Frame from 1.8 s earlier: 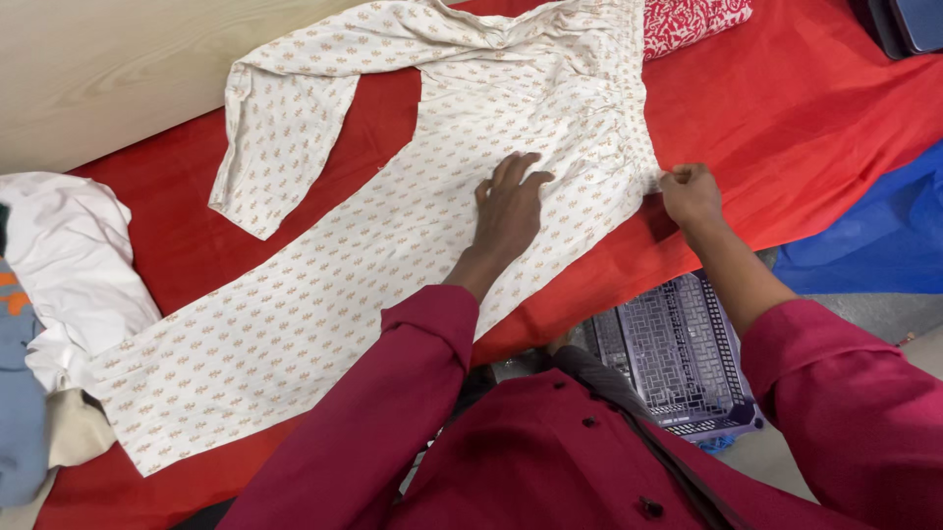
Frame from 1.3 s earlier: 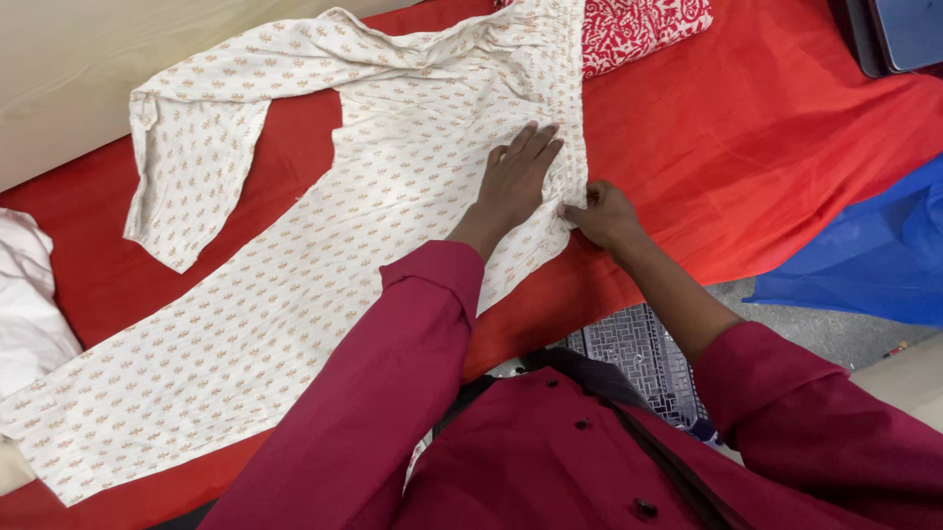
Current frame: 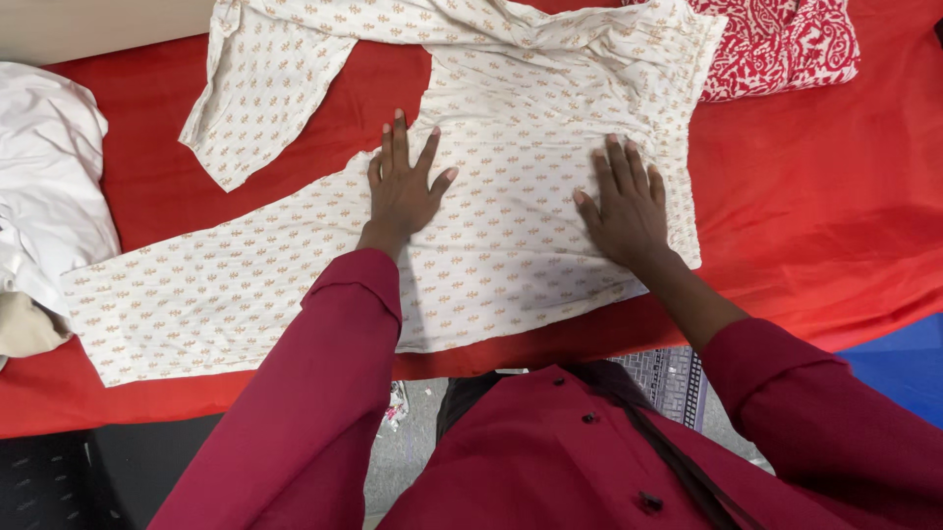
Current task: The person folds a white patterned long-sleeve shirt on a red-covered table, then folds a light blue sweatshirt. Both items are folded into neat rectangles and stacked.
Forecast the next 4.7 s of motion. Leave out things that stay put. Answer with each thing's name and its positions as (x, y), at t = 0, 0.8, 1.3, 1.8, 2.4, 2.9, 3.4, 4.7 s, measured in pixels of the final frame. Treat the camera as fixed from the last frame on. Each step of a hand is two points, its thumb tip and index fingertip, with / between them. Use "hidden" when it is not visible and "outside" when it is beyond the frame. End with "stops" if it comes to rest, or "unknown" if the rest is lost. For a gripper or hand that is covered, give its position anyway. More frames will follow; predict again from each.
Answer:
white patterned trousers: (457, 206) (457, 206) (457, 206) (457, 206) (502, 185) (471, 206) (428, 269) (428, 268)
left hand: (453, 170)/(439, 131) (260, 229)/(223, 211) (262, 224)/(221, 206) (407, 157)/(387, 121) (554, 34)/outside (483, 38)/(479, 27) (424, 231)/(429, 213) (419, 151)/(400, 149)
right hand: (577, 193)/(596, 149) (577, 187)/(603, 147) (588, 178)/(618, 147) (619, 144)/(643, 101) (719, 59)/outside (742, 71)/(741, 57) (697, 234)/(698, 215) (719, 166)/(705, 188)

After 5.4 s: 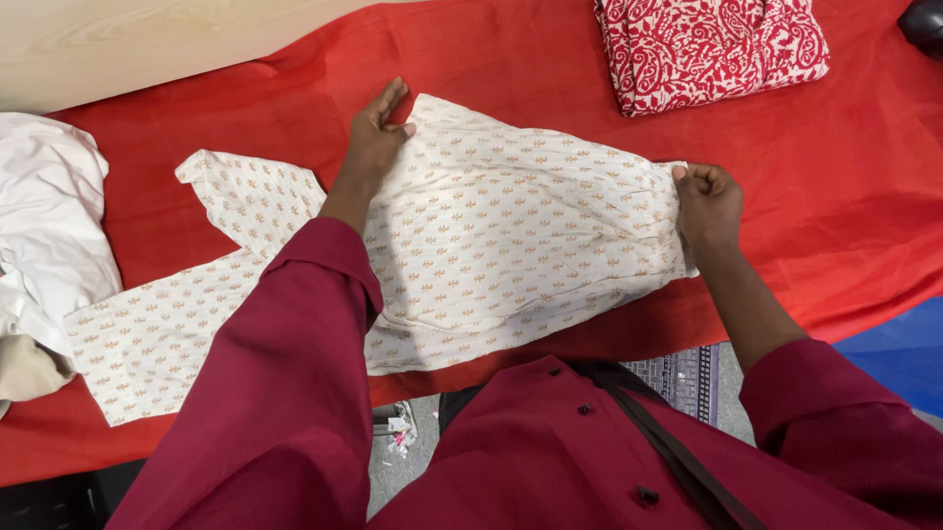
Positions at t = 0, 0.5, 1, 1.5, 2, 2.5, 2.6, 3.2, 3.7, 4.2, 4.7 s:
white patterned trousers: (435, 243) (415, 251) (405, 237) (413, 277) (413, 277) (413, 277) (413, 277) (383, 292) (352, 287) (327, 313) (319, 287)
left hand: (414, 131)/(397, 81) (434, 127)/(435, 96) (420, 94)/(424, 56) (519, 213)/(510, 172) (489, 220)/(473, 177) (456, 236)/(425, 197) (447, 240)/(419, 201) (363, 244)/(330, 205) (266, 274)/(254, 255) (136, 320)/(153, 308) (97, 349)/(98, 343)
right hand: (678, 171)/(679, 175) (593, 205)/(602, 167) (534, 251)/(541, 197) (574, 219)/(577, 183) (569, 228)/(580, 181) (580, 228)/(595, 183) (578, 228)/(594, 182) (476, 242)/(484, 204) (437, 273)/(448, 229) (442, 279)/(454, 233) (353, 316)/(359, 285)

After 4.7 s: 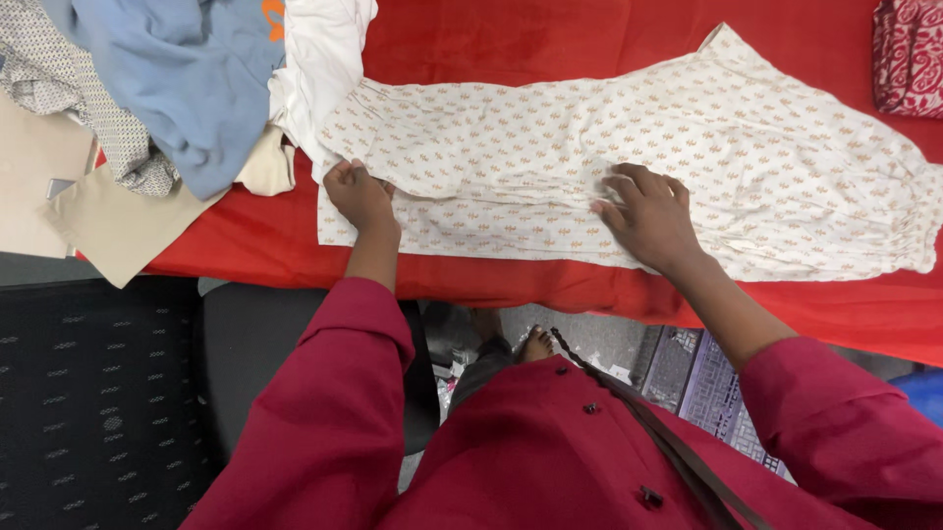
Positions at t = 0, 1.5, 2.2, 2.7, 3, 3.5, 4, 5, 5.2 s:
white patterned trousers: (626, 162) (640, 184) (640, 184) (640, 184) (640, 184) (632, 180) (634, 178) (670, 215) (663, 212)
left hand: (355, 162)/(351, 159) (499, 165)/(481, 133) (444, 133)/(441, 125) (405, 123)/(410, 112) (516, 97)/(517, 86) (614, 101)/(595, 84) (628, 61)/(607, 64) (661, 121)/(637, 104) (623, 131)/(600, 118)
right hand: (602, 211)/(609, 189) (693, 163)/(710, 146) (737, 195)/(763, 172) (718, 205)/(743, 180) (863, 195)/(920, 181) (910, 196)/(894, 231) outside/(913, 174) outside (895, 192)/(936, 171)

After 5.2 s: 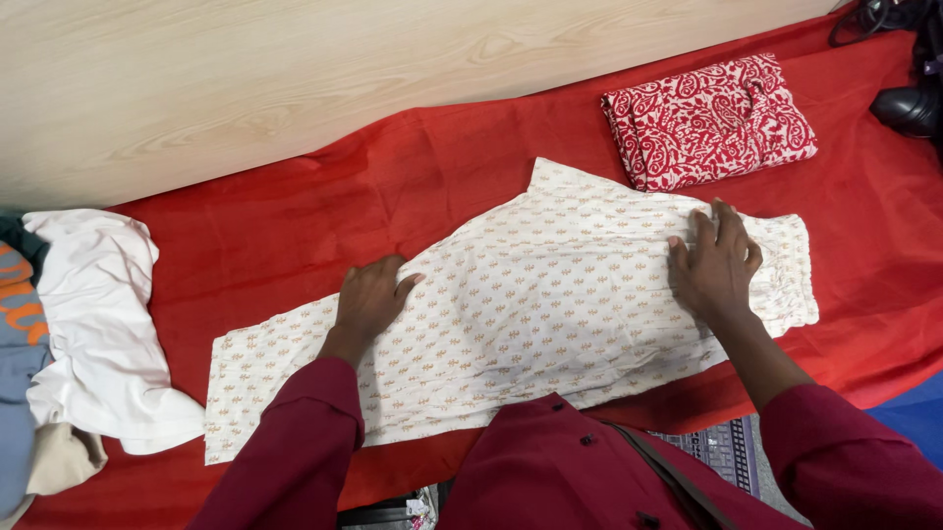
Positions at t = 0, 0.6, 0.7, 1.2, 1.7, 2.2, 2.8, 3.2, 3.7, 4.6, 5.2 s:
white patterned trousers: (516, 309) (516, 309) (516, 309) (526, 306) (525, 295) (519, 304) (528, 304) stops
left hand: (419, 276)/(399, 268) (329, 327)/(298, 313) (304, 334)/(276, 321) (236, 340)/(225, 332) (238, 343)/(233, 333) (227, 335)/(229, 346) (373, 356)/(364, 329) (422, 350)/(409, 324) (477, 345)/(457, 292) (525, 259)/(518, 243) (570, 288)/(565, 272)
right hand: (677, 244)/(701, 213) (653, 251)/(676, 217) (650, 253)/(673, 221) (529, 298)/(544, 259) (502, 316)/(515, 278) (496, 317)/(516, 279) (449, 370)/(450, 330) (465, 377)/(460, 337) (588, 305)/(601, 258) (590, 220)/(605, 183) (567, 207)/(573, 181)

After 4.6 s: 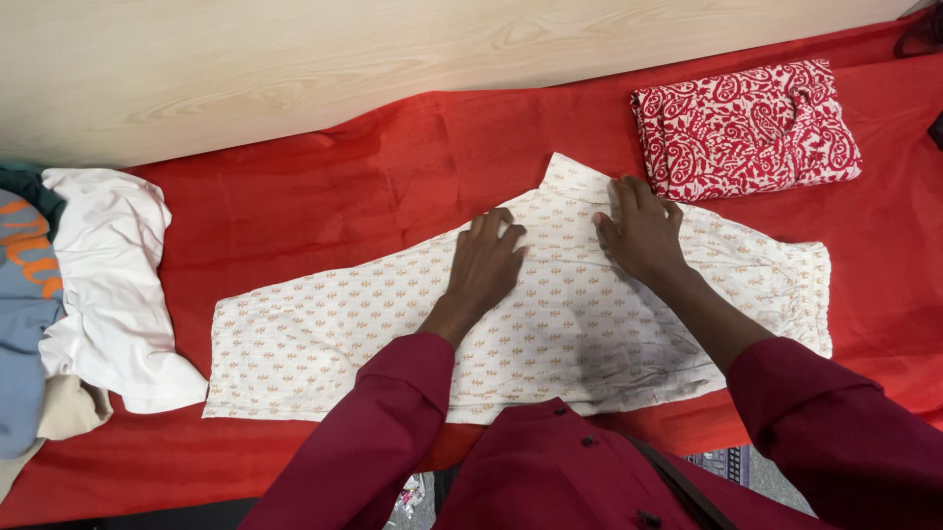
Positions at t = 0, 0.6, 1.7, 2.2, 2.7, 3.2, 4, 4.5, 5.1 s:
white patterned trousers: (530, 302) (533, 296) (526, 322) (517, 330) (519, 322) stops
left hand: (526, 252)/(520, 234) (569, 285)/(567, 268) (521, 257)/(512, 256) (552, 288)/(542, 269) (577, 268)/(566, 234) (578, 285)/(561, 238) (564, 277)/(535, 228) (598, 288)/(583, 238) (597, 316)/(584, 237)
right hand: (597, 217)/(617, 179) (576, 201)/(586, 174) (620, 300)/(611, 274) (604, 324)/(578, 294) (595, 334)/(579, 301) (594, 251)/(606, 215) (610, 255)/(650, 219) (619, 251)/(654, 214) (588, 259)/(598, 226)

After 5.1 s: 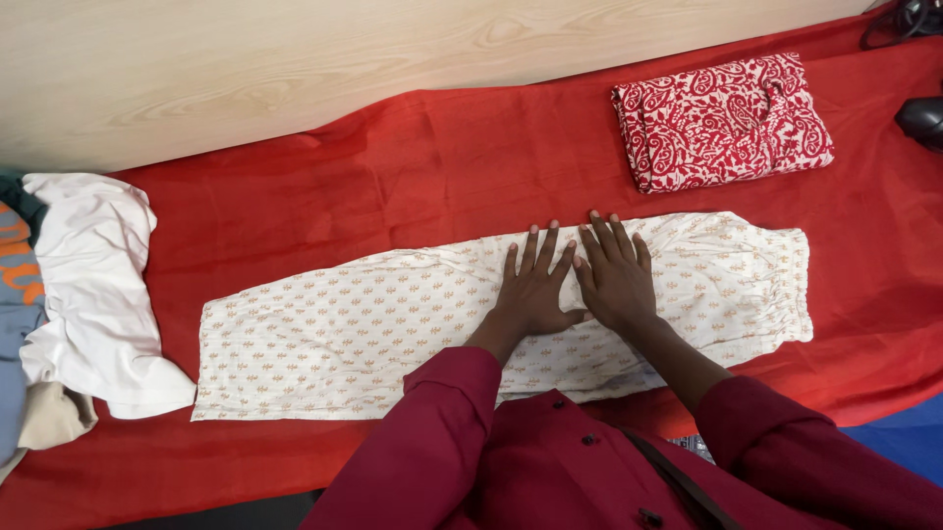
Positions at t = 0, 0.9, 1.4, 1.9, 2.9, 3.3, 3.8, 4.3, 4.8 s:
white patterned trousers: (508, 314) (508, 314) (508, 314) (491, 339) (526, 351) (507, 353) (506, 343) (541, 339) (544, 334)
left hand: (589, 316)/(571, 239) (463, 277)/(452, 254) (317, 344)/(295, 317) (262, 354)/(225, 342) (354, 341)/(333, 296) (309, 351)/(311, 332) (313, 349)/(313, 328) (339, 332)/(319, 305) (347, 335)/(333, 300)
right hand: (577, 259)/(585, 227) (521, 296)/(537, 257) (472, 307)/(492, 269) (372, 350)/(376, 308) (344, 313)/(350, 319) (361, 338)/(367, 335) (379, 321)/(388, 322) (408, 349)/(415, 337) (415, 361)/(417, 295)

